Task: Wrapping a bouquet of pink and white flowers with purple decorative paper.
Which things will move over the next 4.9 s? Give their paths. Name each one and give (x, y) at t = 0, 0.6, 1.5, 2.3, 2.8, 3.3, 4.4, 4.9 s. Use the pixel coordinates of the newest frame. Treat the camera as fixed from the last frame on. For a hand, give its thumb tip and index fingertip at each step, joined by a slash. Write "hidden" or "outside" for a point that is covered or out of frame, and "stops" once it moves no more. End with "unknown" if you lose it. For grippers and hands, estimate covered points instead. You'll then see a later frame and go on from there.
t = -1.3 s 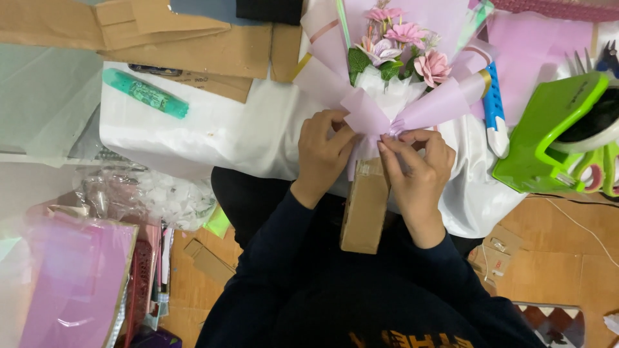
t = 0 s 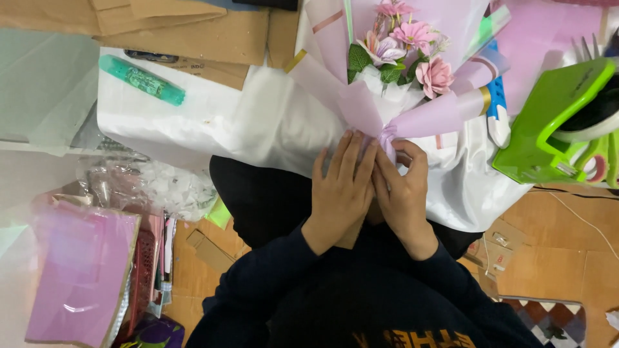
bouquet of pink and white flowers: (397, 85) (394, 87) (391, 88) (398, 71) (391, 73) (393, 75) (386, 89) (383, 85)
folded purple paper with gold edge: (340, 99) (342, 95) (335, 115) (336, 108) (337, 104) (334, 105) (333, 122) (328, 118)
left hand: (365, 168)/(378, 140) (367, 164)/(383, 137) (377, 168)/(377, 142) (372, 166)/(375, 146) (373, 169)/(374, 142) (373, 171)/(373, 146) (379, 171)/(371, 146) (377, 168)/(371, 143)
right hand: (375, 159)/(377, 143) (377, 167)/(380, 144) (395, 167)/(394, 157) (352, 113)/(386, 101) (355, 97)/(393, 93) (340, 129)/(358, 107) (386, 146)/(401, 154) (375, 156)/(379, 148)

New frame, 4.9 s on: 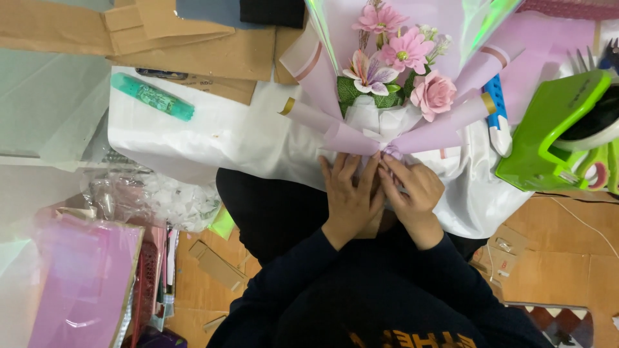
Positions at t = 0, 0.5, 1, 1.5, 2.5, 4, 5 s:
right hand: (383, 165)/(387, 157) (381, 162)/(380, 152) (378, 170)/(380, 158) (355, 152)/(350, 109) (330, 132)/(345, 105) (394, 164)/(406, 162) (488, 164)/(486, 161)

